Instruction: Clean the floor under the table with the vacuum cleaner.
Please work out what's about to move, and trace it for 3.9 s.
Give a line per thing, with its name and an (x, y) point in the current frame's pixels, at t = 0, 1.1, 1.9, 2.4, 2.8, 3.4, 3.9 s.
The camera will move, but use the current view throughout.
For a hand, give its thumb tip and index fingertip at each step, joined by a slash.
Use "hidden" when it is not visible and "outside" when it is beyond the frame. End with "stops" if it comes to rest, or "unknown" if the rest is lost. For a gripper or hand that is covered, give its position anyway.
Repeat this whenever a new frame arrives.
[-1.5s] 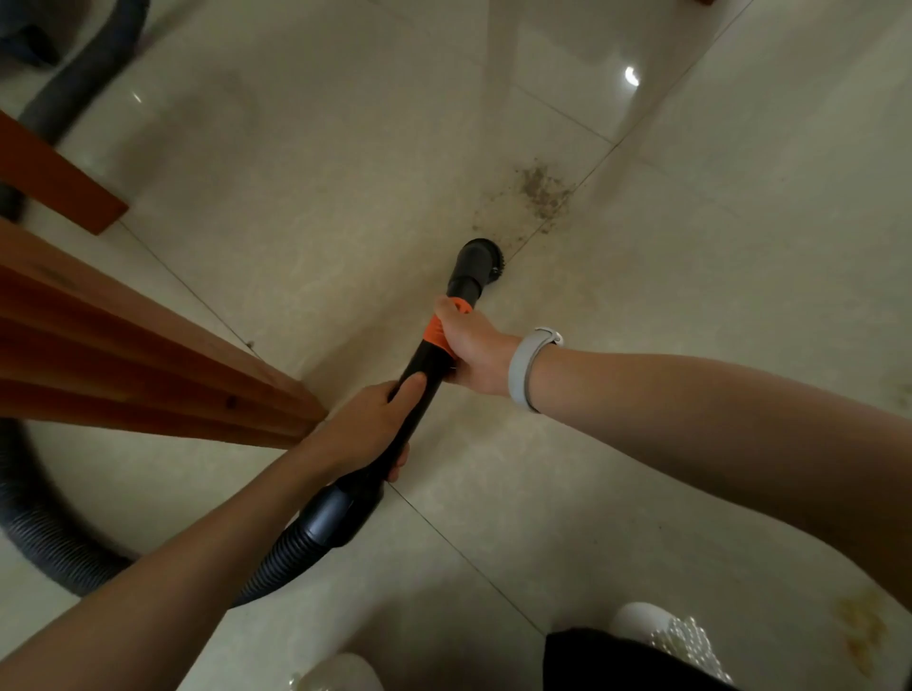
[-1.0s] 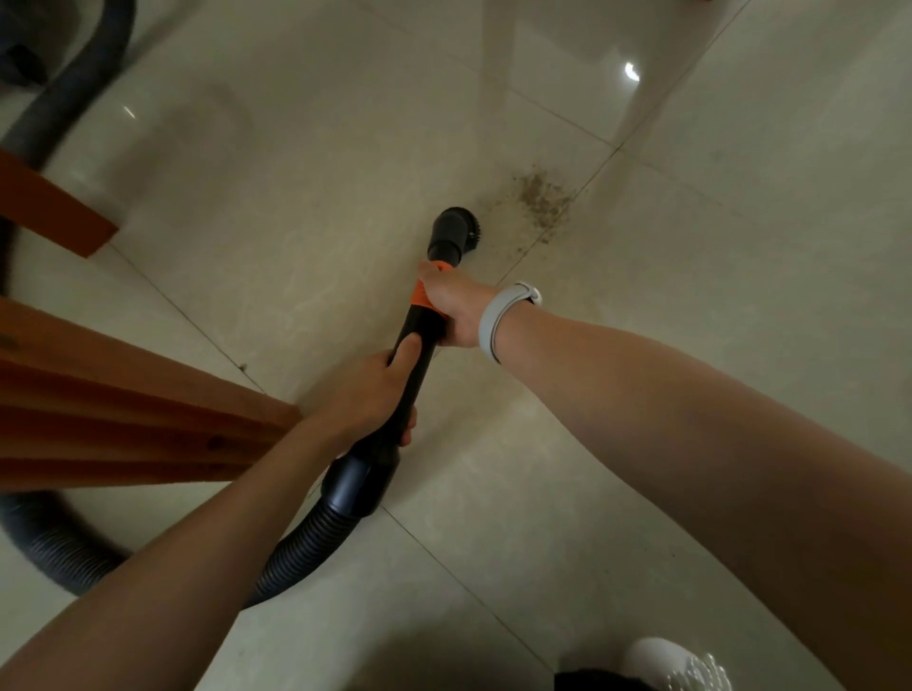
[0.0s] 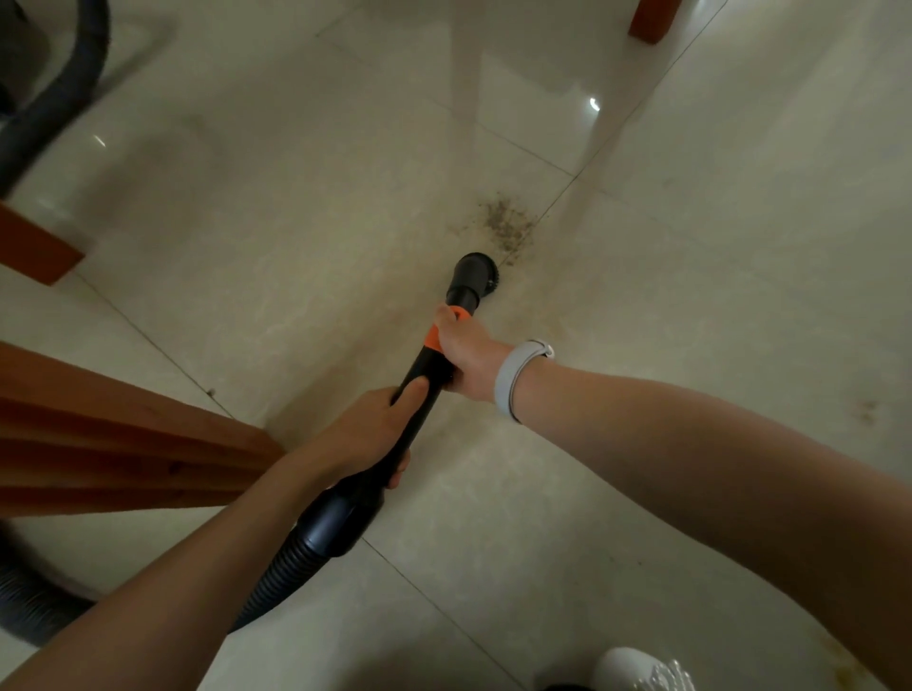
black and orange vacuum wand with hose: (430, 368) (561, 297) (540, 326) (453, 366) (412, 324) (413, 296) (401, 301)
left hand: (429, 378)/(420, 419) (575, 306)/(554, 339) (554, 337)/(532, 363) (462, 378)/(451, 414) (407, 328)/(406, 381) (409, 301)/(414, 364) (397, 306)/(397, 365)
right hand: (435, 312)/(434, 329) (561, 244)/(553, 269) (532, 268)/(523, 296) (452, 304)/(449, 327) (411, 260)/(413, 287) (411, 245)/(409, 261) (395, 257)/(400, 275)

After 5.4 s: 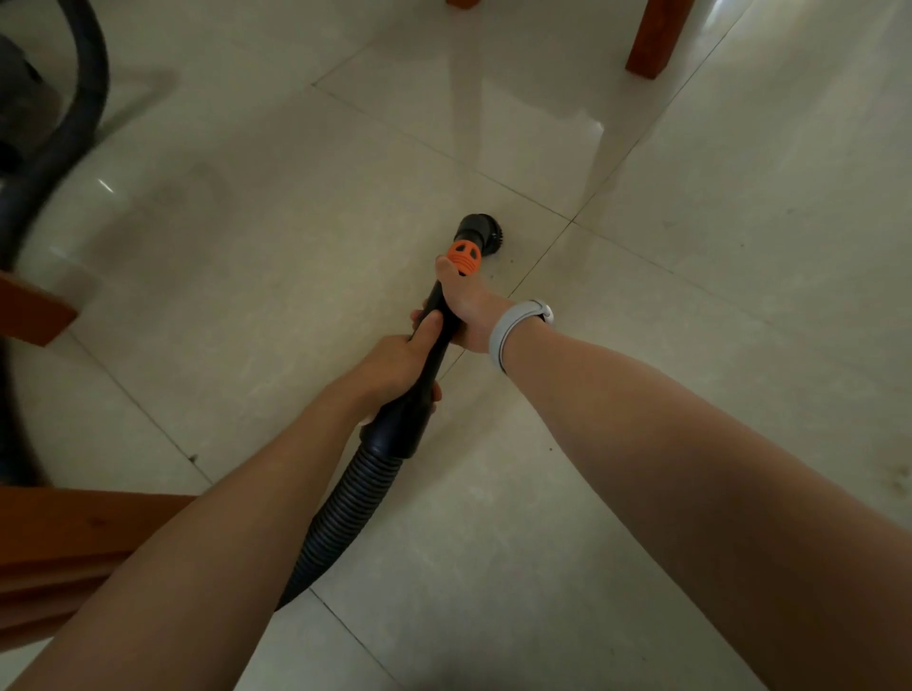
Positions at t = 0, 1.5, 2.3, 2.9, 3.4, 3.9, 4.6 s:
black and orange vacuum wand with hose: (440, 313) (459, 308) (427, 392) (503, 306) (545, 279) (475, 415) (390, 442)
left hand: (444, 309)/(442, 368) (466, 307)/(462, 363) (432, 400)/(427, 461) (511, 306)/(496, 367) (558, 277)/(539, 332) (472, 434)/(451, 475) (381, 465)/(366, 528)
right hand: (435, 265)/(436, 289) (454, 260)/(455, 282) (422, 338)/(422, 359) (502, 257)/(492, 280) (551, 233)/(537, 258) (476, 373)/(469, 389) (388, 394)/(386, 412)

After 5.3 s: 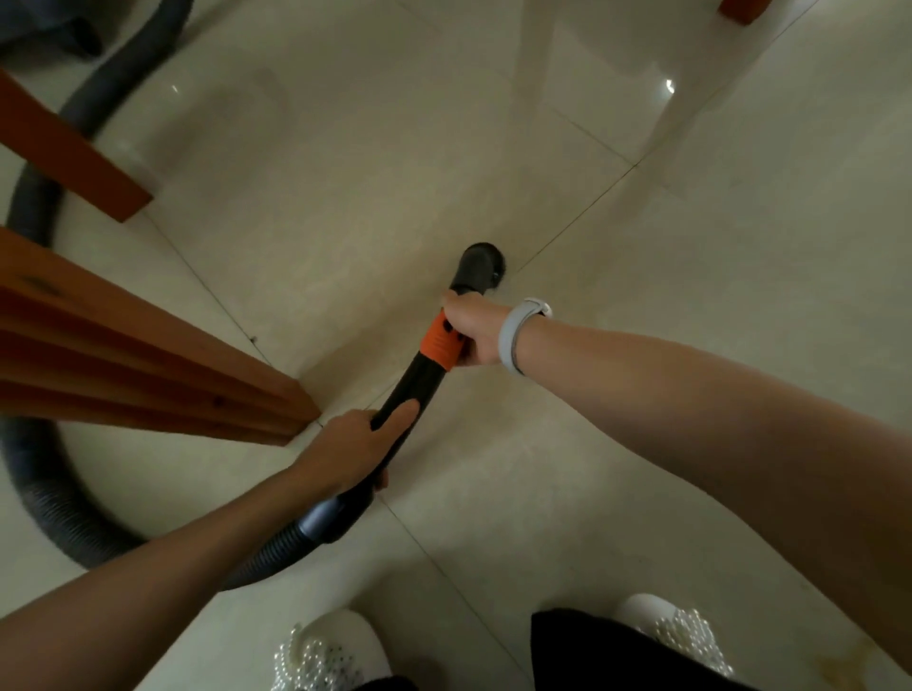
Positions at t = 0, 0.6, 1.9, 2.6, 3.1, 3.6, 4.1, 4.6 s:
black and orange vacuum wand with hose: (419, 382) (453, 341) (486, 378) (600, 319) (656, 264) (747, 280) (739, 231) (706, 337)
left hand: (416, 401)/(395, 451) (456, 351)/(435, 416) (499, 380)/(475, 433) (584, 334)/(561, 369) (662, 261)/(632, 303) (745, 285)/(713, 313) (741, 236)/(712, 268) (707, 342)/(672, 374)
right hand: (443, 303)/(443, 319) (475, 268)/(476, 280) (504, 297)/(502, 315) (627, 250)/(624, 270) (659, 219)/(656, 237) (773, 241)/(762, 259) (755, 187)/(758, 202) (726, 297)/(714, 318)

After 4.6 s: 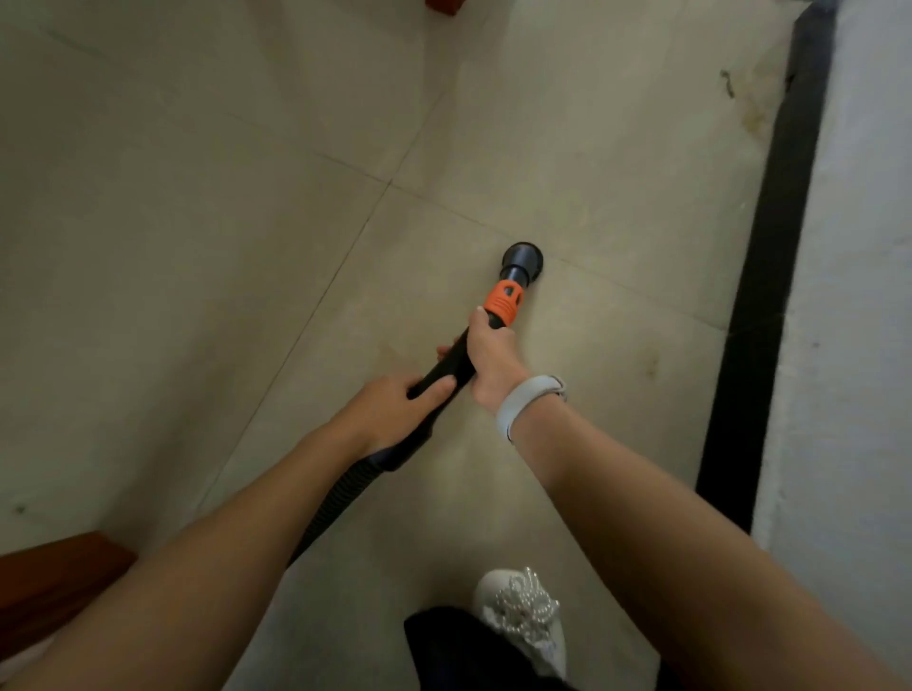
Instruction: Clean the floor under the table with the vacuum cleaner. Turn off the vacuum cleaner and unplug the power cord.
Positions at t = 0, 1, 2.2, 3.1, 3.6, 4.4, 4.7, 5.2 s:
black and orange vacuum wand with hose: (459, 360) (275, 655) outside outside outside outside outside hidden
left hand: (451, 374)/(434, 410) outside outside outside outside outside unknown
right hand: (469, 316)/(471, 332) (292, 571)/(311, 575) outside outside outside outside outside unknown

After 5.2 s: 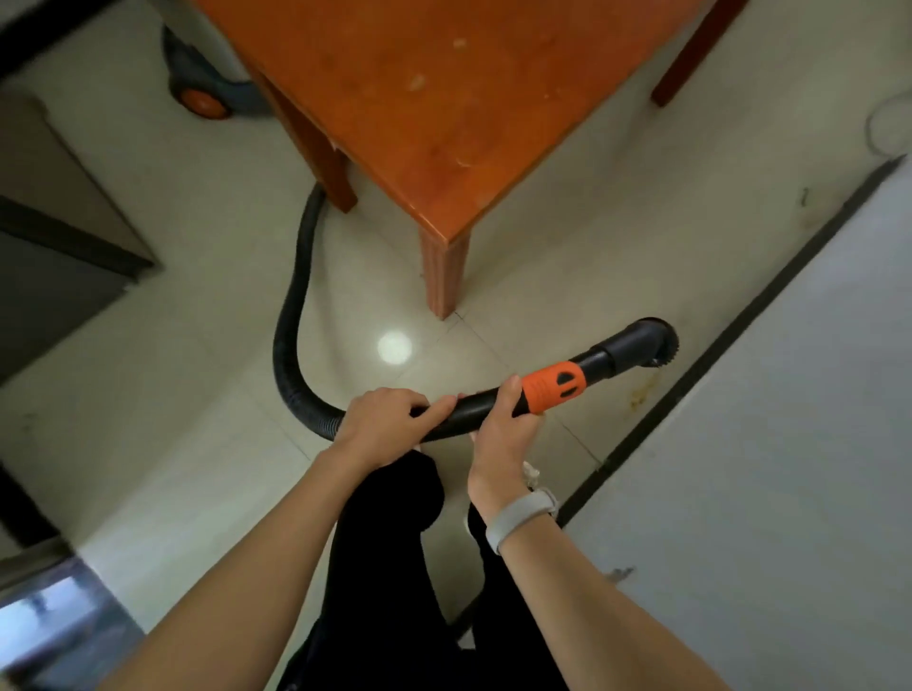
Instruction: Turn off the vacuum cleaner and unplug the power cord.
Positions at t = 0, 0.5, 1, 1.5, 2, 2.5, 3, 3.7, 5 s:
black and orange vacuum wand with hose: (492, 406) (264, 276) (120, 150) outside outside outside outside outside outside
left hand: (452, 394)/(418, 434) (28, 282)/(70, 349) outside outside outside outside outside outside outside
right hand: (509, 375)/(505, 389) (4, 218)/(29, 223) outside outside outside outside outside outside outside

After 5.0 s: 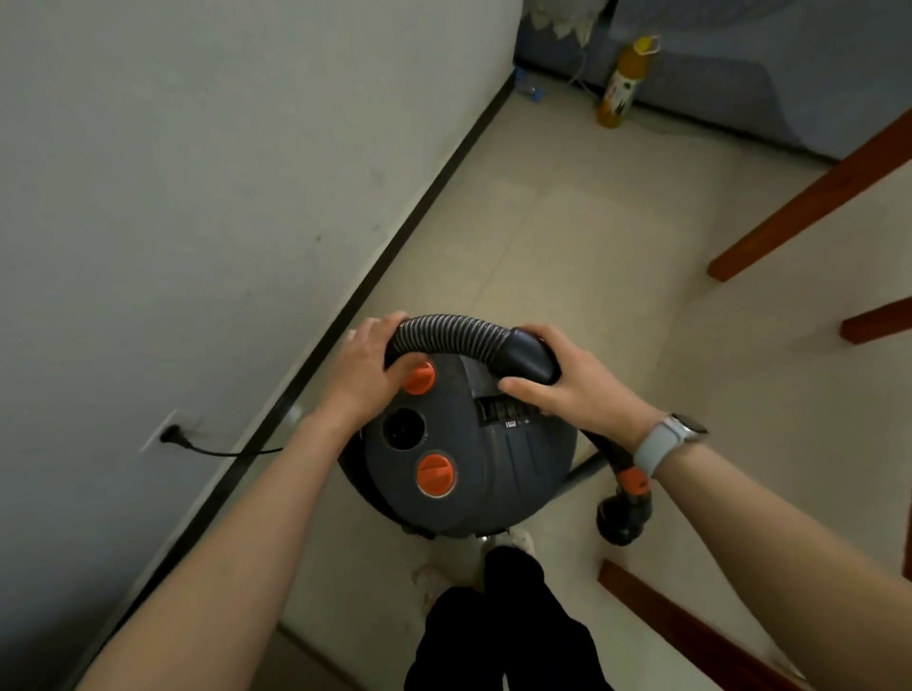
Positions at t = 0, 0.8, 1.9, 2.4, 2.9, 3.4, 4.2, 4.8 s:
black and orange vacuum wand with hose: (563, 388) (603, 454) (549, 445) (399, 354) stops
black power cord with plug: (172, 435) (172, 435) (172, 435) (172, 435) (172, 435) (227, 468) (207, 368) (97, 521)
left hand: (419, 351)/(406, 314) (535, 307)/(538, 283) (530, 352)/(528, 317) (297, 371)/(274, 339) (118, 483)/(53, 448) (115, 463)/(47, 450) (199, 422)/(210, 414) (6, 423)/(10, 397)
right hand: (497, 383)/(507, 329) (617, 388)/(625, 393) (558, 393)/(559, 352) (360, 346)/(350, 316) (175, 441)/(188, 426) (225, 473)/(226, 478) (143, 403)/(139, 409) (200, 354)/(222, 360)

